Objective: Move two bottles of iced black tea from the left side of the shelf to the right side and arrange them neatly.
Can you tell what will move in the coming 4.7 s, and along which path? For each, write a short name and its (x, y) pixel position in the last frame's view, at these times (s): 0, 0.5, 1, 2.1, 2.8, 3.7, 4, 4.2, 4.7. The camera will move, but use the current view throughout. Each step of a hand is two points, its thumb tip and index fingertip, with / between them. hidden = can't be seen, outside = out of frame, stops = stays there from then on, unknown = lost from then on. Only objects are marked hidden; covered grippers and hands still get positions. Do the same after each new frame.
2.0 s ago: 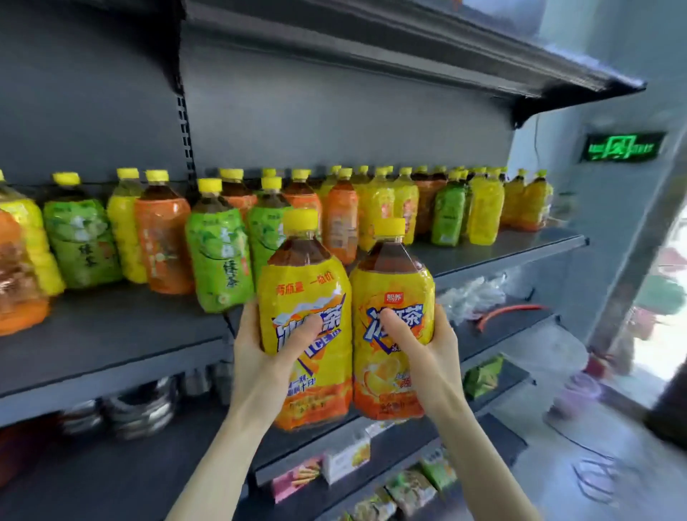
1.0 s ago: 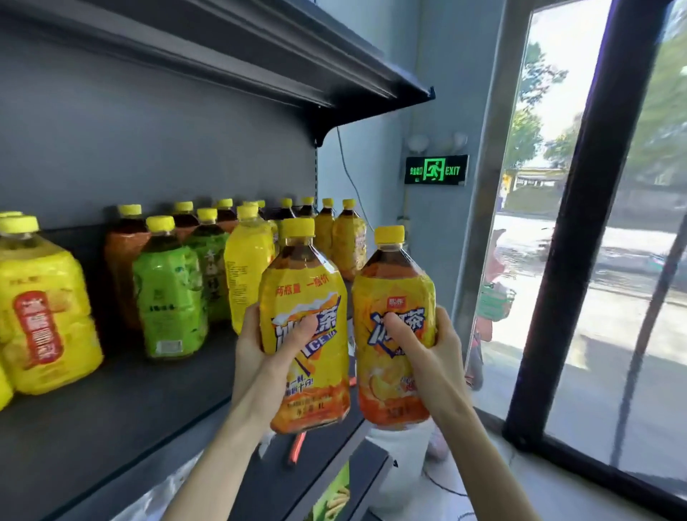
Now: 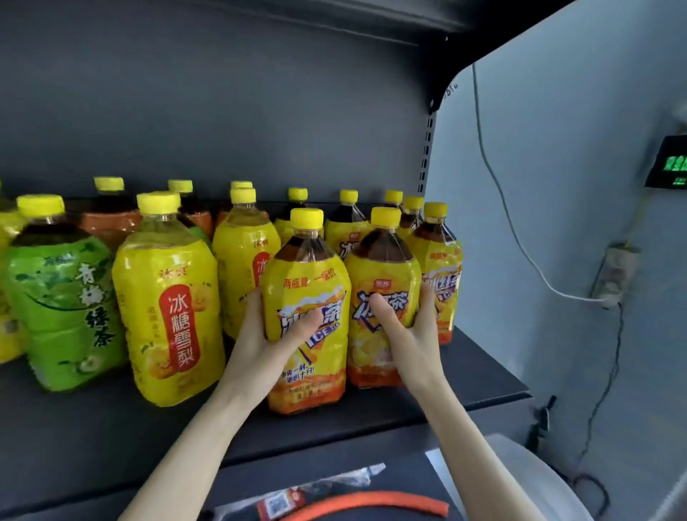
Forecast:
iced black tea bottle: (306, 317) (303, 310) (297, 285) (305, 280) (310, 273) (306, 266) stops
iced black tea bottle with lemon label: (382, 304) (373, 298) (359, 280) (364, 274) (362, 269) (360, 264) stops
left hand: (312, 319)/(294, 287) (330, 353)/(269, 305) (315, 311)/(268, 290) (315, 307)/(266, 264) (314, 307)/(301, 231) (318, 296)/(309, 262) (422, 306)/(394, 270) (437, 319)/(409, 273) (433, 319)/(399, 271)
right hand: (367, 297)/(397, 270) (371, 335)/(410, 294) (363, 302)/(396, 275) (367, 304)/(394, 267) (378, 296)/(381, 239) (385, 280)/(387, 251) (425, 276)/(462, 235) (433, 278)/(424, 256) (437, 274)/(422, 263)

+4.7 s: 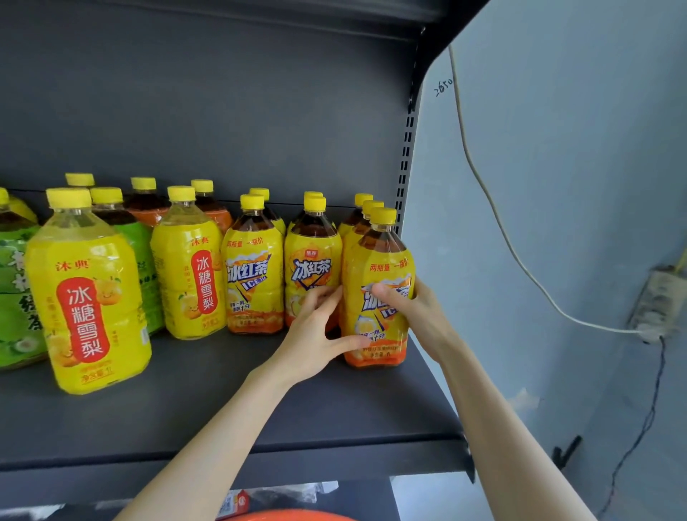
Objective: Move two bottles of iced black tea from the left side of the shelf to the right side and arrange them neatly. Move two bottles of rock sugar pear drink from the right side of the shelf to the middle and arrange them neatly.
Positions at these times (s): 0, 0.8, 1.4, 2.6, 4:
iced black tea bottle: (378, 293) (377, 290) (393, 294) stops
yellow pear drink bottle: (88, 298) (88, 298) (88, 298) (14, 304) outside
yellow pear drink bottle: (189, 269) (189, 269) (189, 269) (129, 296) outside
left hand: (370, 334)/(347, 279) (362, 336)/(355, 294) (169, 310)/(176, 296) outside outside
right hand: (372, 286)/(371, 273) (378, 301)/(396, 278) (267, 281)/(276, 269) (70, 272)/(147, 218) outside

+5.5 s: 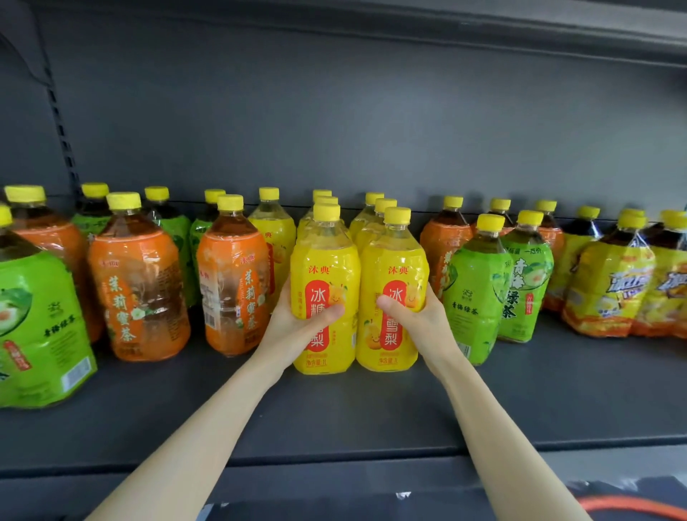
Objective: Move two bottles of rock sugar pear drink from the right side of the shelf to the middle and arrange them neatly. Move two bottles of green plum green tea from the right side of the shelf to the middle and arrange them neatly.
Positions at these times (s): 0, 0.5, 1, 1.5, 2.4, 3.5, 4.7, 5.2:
green plum tea bottle: (477, 294) (477, 294) (477, 294) (477, 294) (479, 293) (567, 348) outside outside
green plum tea bottle: (524, 279) (524, 279) (524, 279) (524, 279) (516, 281) (619, 342) outside outside
left hand: (342, 304)/(313, 267) (343, 303)/(315, 272) (332, 352)/(305, 309) (472, 336)/(453, 337) (520, 279)/(453, 247) (626, 360)/(542, 320) outside outside
right hand: (377, 300)/(391, 274) (377, 298)/(394, 274) (391, 328)/(413, 297) (527, 317)/(523, 307) (526, 276)/(539, 247) (668, 335)/(629, 325) outside outside

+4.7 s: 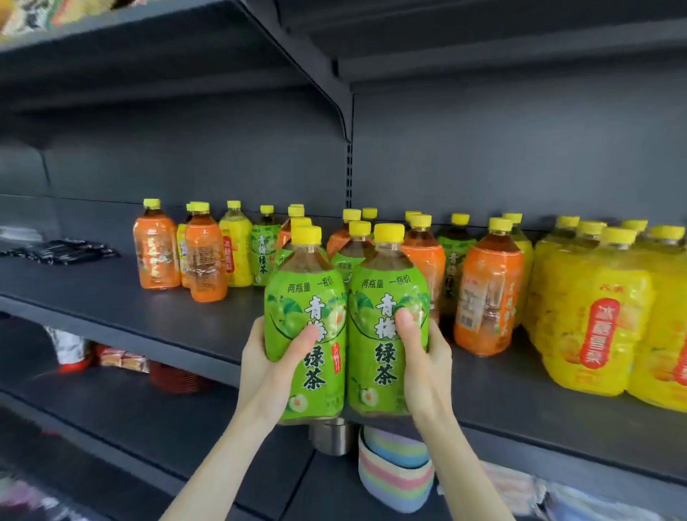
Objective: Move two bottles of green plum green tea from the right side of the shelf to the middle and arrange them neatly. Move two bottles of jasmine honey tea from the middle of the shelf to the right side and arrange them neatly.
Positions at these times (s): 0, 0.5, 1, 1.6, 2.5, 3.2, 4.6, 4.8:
green plum tea bottle: (306, 331) (283, 298) (281, 292) (275, 289) stops
green plum tea bottle: (388, 328) (342, 304) (342, 302) (332, 298) stops
orange jasmine honey tea bottle: (425, 269) (425, 269) (425, 269) (425, 269) (425, 269) (418, 283) (514, 332) outside
orange jasmine honey tea bottle: (489, 290) (489, 290) (489, 290) (489, 290) (489, 290) (482, 290) (627, 347) outside
left hand: (317, 332)/(301, 310) (294, 298)/(277, 283) (287, 294)/(279, 272) (272, 302)/(265, 279) (417, 330)/(408, 313) (432, 299)/(394, 277) (544, 352)/(498, 325) outside
right hand: (400, 312)/(391, 304) (348, 292)/(354, 291) (346, 293)/(374, 282) (326, 294)/(355, 291) (485, 328)/(482, 324) (479, 293)/(515, 281) (639, 360)/(635, 331) outside

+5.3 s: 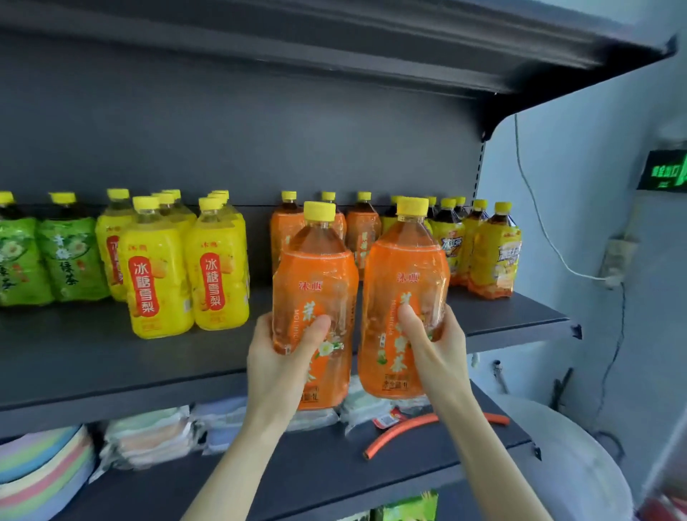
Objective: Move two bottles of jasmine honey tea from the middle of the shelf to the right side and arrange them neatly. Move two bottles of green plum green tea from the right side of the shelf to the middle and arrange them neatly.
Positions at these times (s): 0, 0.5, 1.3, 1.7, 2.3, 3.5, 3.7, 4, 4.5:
orange jasmine honey tea bottle: (315, 309) (341, 268) (332, 255) (330, 250) (331, 251) (333, 250) (334, 244) stops
orange jasmine honey tea bottle: (404, 303) (388, 272) (360, 259) (359, 255) (359, 255) (359, 256) (364, 254) stops
left hand: (330, 318)/(302, 301) (354, 260)/(328, 256) (350, 254)/(317, 249) (345, 250)/(310, 244) (348, 259)/(316, 248) (346, 277)/(320, 260) (337, 259)/(324, 251) (268, 253)/(248, 243) outside
right hand: (392, 304)/(404, 303) (391, 261)/(399, 256) (374, 257)/(395, 238) (370, 258)/(394, 239) (372, 263)/(396, 232) (385, 258)/(392, 234) (375, 243)/(376, 238) (303, 236)/(302, 226) outside

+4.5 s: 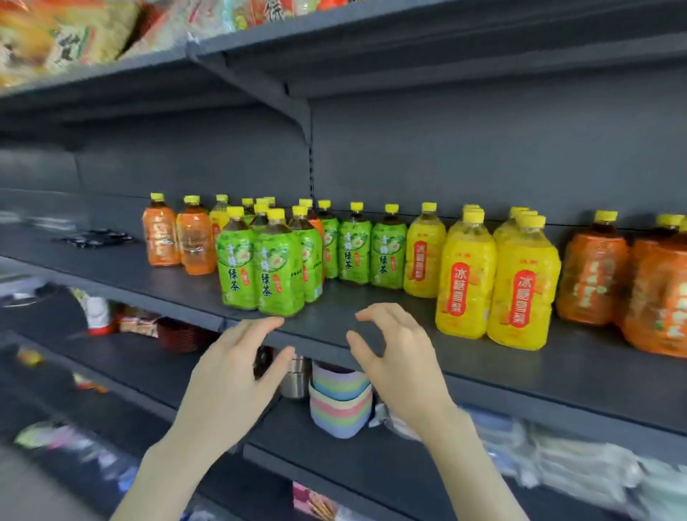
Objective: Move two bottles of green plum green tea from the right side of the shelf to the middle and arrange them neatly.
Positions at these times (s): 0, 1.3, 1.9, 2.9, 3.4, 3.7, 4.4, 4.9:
green plum tea bottle: (238, 262) (210, 248) (257, 255) (337, 253) (336, 247) stops
green plum tea bottle: (279, 267) (279, 266) (330, 272) (387, 265) (386, 260) stops
left hand: (293, 348)/(287, 320) (224, 252)/(230, 233) (269, 254)/(275, 239) (345, 248)/(327, 233) (344, 244)/(321, 232) (343, 250)/(320, 232) (331, 250)/(348, 212) (334, 247)/(349, 211)
right hand: (351, 327)/(357, 308) (241, 236)/(287, 219) (291, 238)/(337, 225) (365, 245)/(403, 228) (364, 253)/(403, 234) (366, 257)/(403, 237) (367, 265)/(400, 231) (365, 266)/(395, 233)

